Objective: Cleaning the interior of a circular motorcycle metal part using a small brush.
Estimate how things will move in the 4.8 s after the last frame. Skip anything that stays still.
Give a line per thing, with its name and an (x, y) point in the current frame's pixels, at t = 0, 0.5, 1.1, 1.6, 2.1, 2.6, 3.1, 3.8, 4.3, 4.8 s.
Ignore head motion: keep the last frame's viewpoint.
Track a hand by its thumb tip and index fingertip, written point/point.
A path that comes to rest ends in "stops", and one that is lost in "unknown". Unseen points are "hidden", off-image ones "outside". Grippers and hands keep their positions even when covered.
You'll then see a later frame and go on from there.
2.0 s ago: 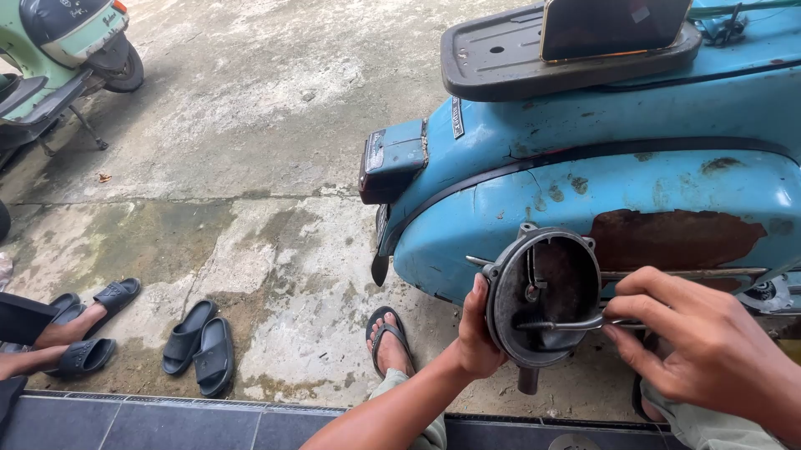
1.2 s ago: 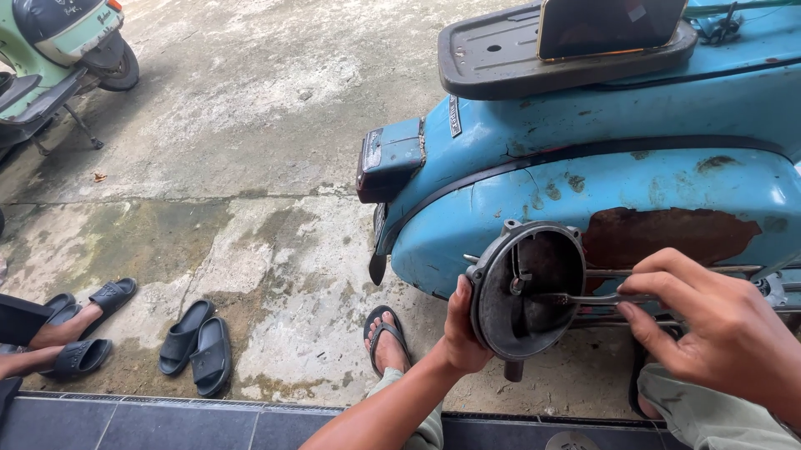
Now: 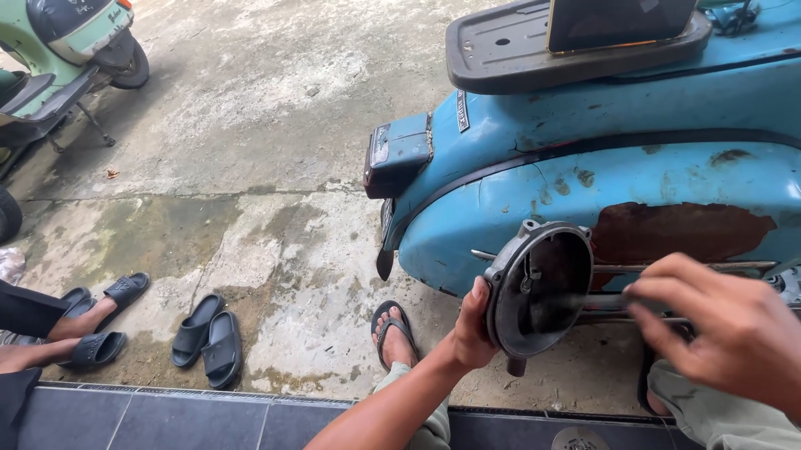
small toothbrush with blue handle end: (628, 301) (632, 291) (639, 289) (604, 311) (610, 303) (609, 311) (618, 302) (606, 319) (617, 298) (608, 318)
left hand: (480, 281)/(546, 272) (478, 281)/(548, 269) (469, 271)/(539, 255) (469, 267)/(534, 249) (470, 267)/(537, 247) (478, 270)/(555, 263) (482, 279)/(534, 271) (482, 283)/(562, 280) (497, 293)/(551, 286) (478, 283)/(572, 273)
right hand: (633, 316)/(633, 296) (639, 298)/(631, 280) (642, 298)/(636, 280) (615, 322)/(603, 301) (621, 316)/(608, 290) (616, 320)/(600, 296) (630, 313)/(614, 289) (617, 328)/(607, 308) (628, 311)/(621, 290) (621, 330)/(610, 308)

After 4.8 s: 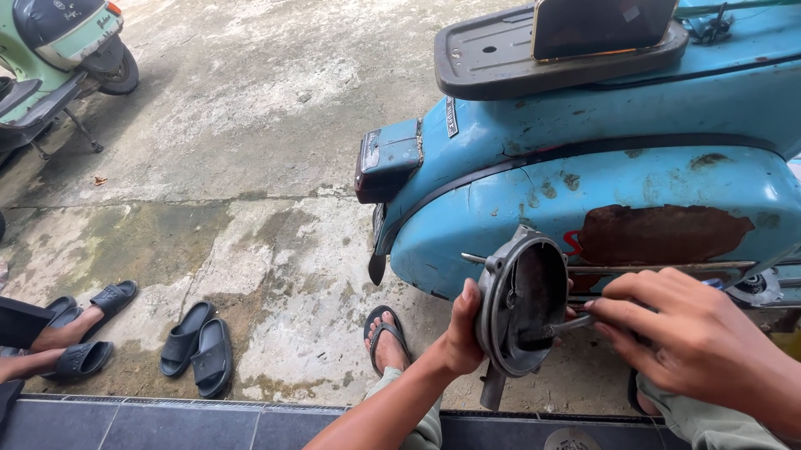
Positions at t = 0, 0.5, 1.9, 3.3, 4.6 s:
round gray metal clutch cover: (523, 304) (522, 307) (529, 315) (478, 296) (506, 324)
small toothbrush with blue handle end: (593, 318) (614, 292) (614, 296) (619, 274) (585, 299)
left hand: (466, 285)/(558, 275) (461, 277)/(552, 267) (459, 268)/(547, 264) (399, 254)/(481, 234) (446, 260)/(536, 279)
right hand: (605, 329)/(595, 308) (617, 304)/(611, 281) (613, 307)/(607, 284) (624, 286)/(612, 252) (599, 317)/(574, 290)

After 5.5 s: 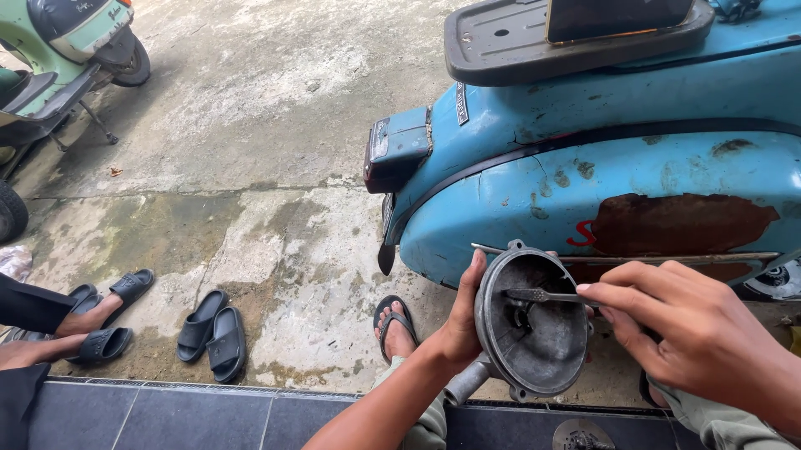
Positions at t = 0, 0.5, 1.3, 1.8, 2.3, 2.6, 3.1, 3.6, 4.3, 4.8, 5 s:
round gray metal clutch cover: (532, 323) (534, 326) (530, 323) (536, 323) (541, 326) (537, 321) (527, 313) (522, 309) (527, 300) (538, 303) (540, 305)
small toothbrush with blue handle end: (593, 300) (605, 287) (602, 286) (586, 316) (592, 305) (587, 317) (592, 330) (616, 305) (613, 299) (609, 312) (607, 316)
left hand: (475, 251)/(557, 260) (479, 255)/(562, 265) (473, 255)/(550, 270) (484, 255)/(564, 277) (491, 259)/(561, 275) (483, 255)/(566, 276) (464, 254)/(541, 264) (464, 258)/(540, 264) (474, 277)/(537, 227) (499, 312)/(557, 238) (499, 317)/(559, 242)
right hand: (606, 314)/(582, 291) (625, 298)/(598, 280) (618, 295)/(596, 276) (605, 328)/(574, 307) (608, 322)/(588, 298) (606, 332)/(581, 307) (613, 335)/(590, 319) (636, 318)/(615, 296) (634, 315)/(614, 291) (621, 336)/(616, 320) (612, 336)/(615, 322)

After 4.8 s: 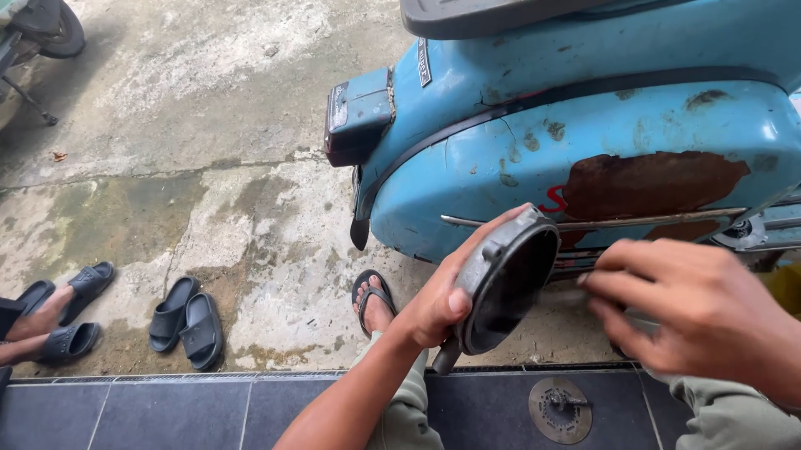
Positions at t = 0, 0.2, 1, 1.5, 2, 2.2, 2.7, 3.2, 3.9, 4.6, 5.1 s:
round gray metal clutch cover: (506, 283) (507, 284) (513, 282) (508, 273) (510, 266) (511, 265) (512, 272) (514, 275) (519, 277) (526, 276) (532, 272)
small toothbrush with blue handle end: (581, 283) (579, 287) (587, 272) (583, 276) (600, 269) (580, 280) (623, 246) (613, 231) (617, 226) (603, 241) (635, 224)
left hand: (461, 299)/(527, 208) (461, 304)/(529, 212) (469, 299)/(533, 214) (456, 269)/(524, 223) (458, 256)/(521, 209) (458, 262)/(535, 220) (470, 292)/(523, 206) (468, 288)/(524, 203) (495, 325)/(532, 204) (499, 330)/(530, 199) (509, 333)/(540, 211)
right hand: (593, 306)/(588, 289) (584, 307)/(587, 292) (594, 291)/(595, 272) (591, 297)/(590, 279) (605, 283)/(599, 262) (596, 298)/(580, 272) (620, 280)/(587, 251) (614, 265)/(582, 249) (637, 264)/(592, 239) (621, 269)/(578, 251) (621, 257)/(599, 232)

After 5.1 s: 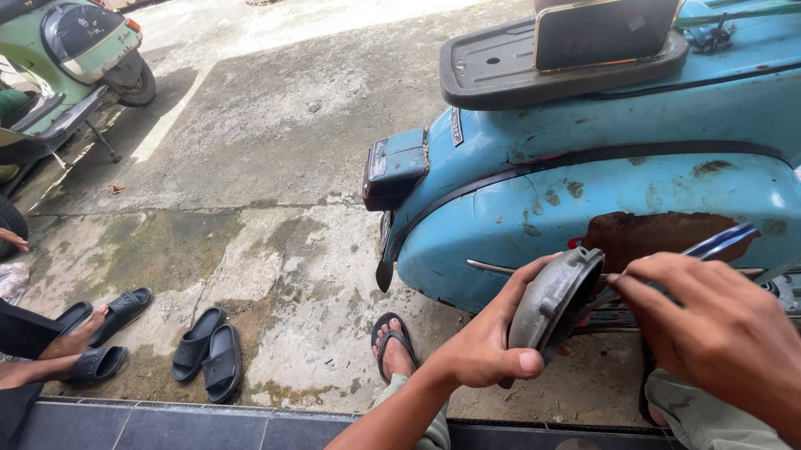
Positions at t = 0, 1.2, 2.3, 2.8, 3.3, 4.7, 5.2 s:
round gray metal clutch cover: (556, 307) (550, 304) (542, 300) (541, 299) (540, 298) (549, 296) (559, 295)
small toothbrush with blue handle end: (651, 273) (647, 274) (621, 299) (588, 321) (599, 334) (596, 359) (589, 357)
left hand: (536, 356)/(562, 256) (521, 347)/(553, 247) (492, 335)/(546, 241) (499, 342)/(544, 241) (503, 349)/(538, 239) (520, 353)/(553, 241) (520, 345)/(567, 242)
right hand: (639, 303)/(617, 279) (633, 308)/(622, 285) (614, 316)/(606, 296) (598, 339)/(585, 319) (584, 343)/(573, 317) (576, 364)/(546, 329) (583, 372)/(543, 327)

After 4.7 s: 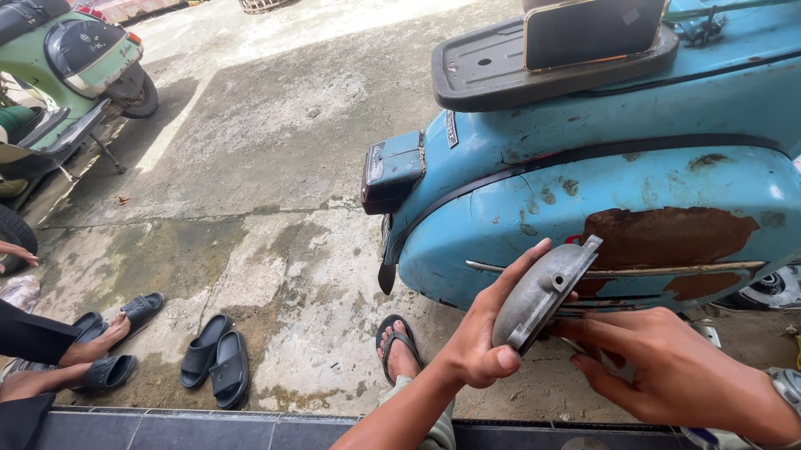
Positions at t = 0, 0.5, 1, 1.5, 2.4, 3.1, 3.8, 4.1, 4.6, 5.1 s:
left hand: (513, 355)/(547, 240) (513, 346)/(562, 241) (519, 340)/(567, 240) (511, 347)/(559, 239) (508, 352)/(556, 236) (510, 352)/(554, 237) (514, 347)/(558, 240) (504, 343)/(553, 238) (511, 352)/(558, 239) (496, 342)/(539, 237)

